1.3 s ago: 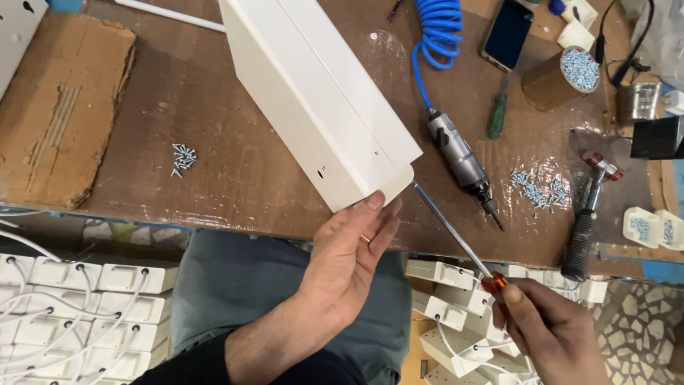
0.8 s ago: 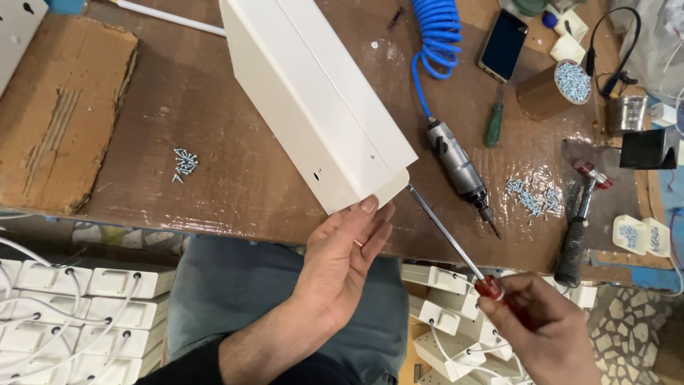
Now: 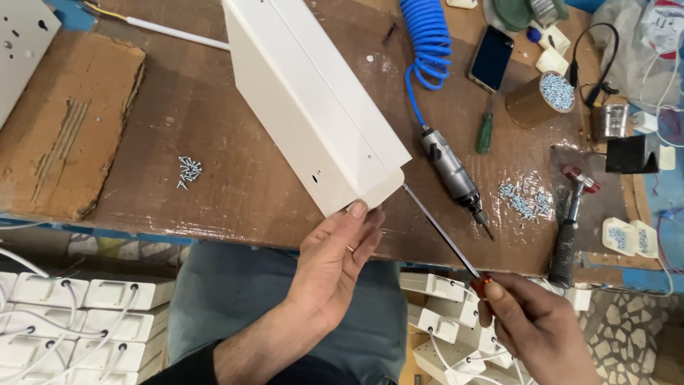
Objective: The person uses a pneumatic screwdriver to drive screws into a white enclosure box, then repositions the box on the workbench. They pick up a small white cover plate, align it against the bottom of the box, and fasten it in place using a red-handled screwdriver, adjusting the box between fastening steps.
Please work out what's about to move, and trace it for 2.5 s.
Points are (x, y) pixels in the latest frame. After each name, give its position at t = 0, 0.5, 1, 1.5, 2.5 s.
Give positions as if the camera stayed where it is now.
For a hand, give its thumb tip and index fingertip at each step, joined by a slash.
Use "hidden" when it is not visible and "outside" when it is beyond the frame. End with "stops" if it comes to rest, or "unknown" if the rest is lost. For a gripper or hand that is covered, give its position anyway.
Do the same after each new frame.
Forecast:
red-handled screwdriver: (470, 269) (469, 267) (439, 290) (426, 280) (422, 274)
right hand: (489, 287)/(482, 286) (499, 276)/(481, 296) (463, 315)/(456, 301) (438, 305)/(443, 286) (441, 291)/(441, 280)

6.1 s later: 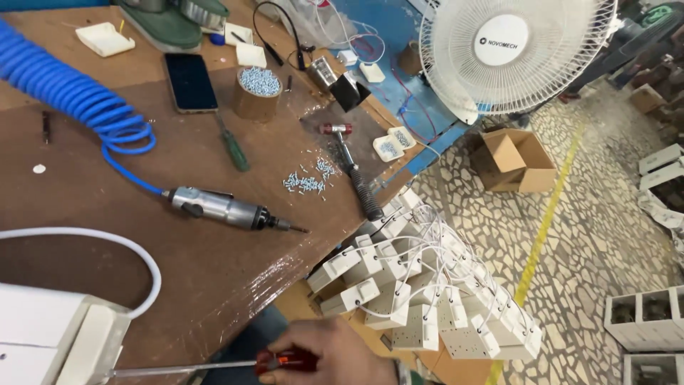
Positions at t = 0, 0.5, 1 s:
small white cover plate: hidden (121, 305) (139, 302)
red-handled screwdriver: (222, 366) (256, 328) (282, 313)
right hand: (271, 381)/(274, 358) (292, 334)/(295, 332) (305, 308)/(306, 318)

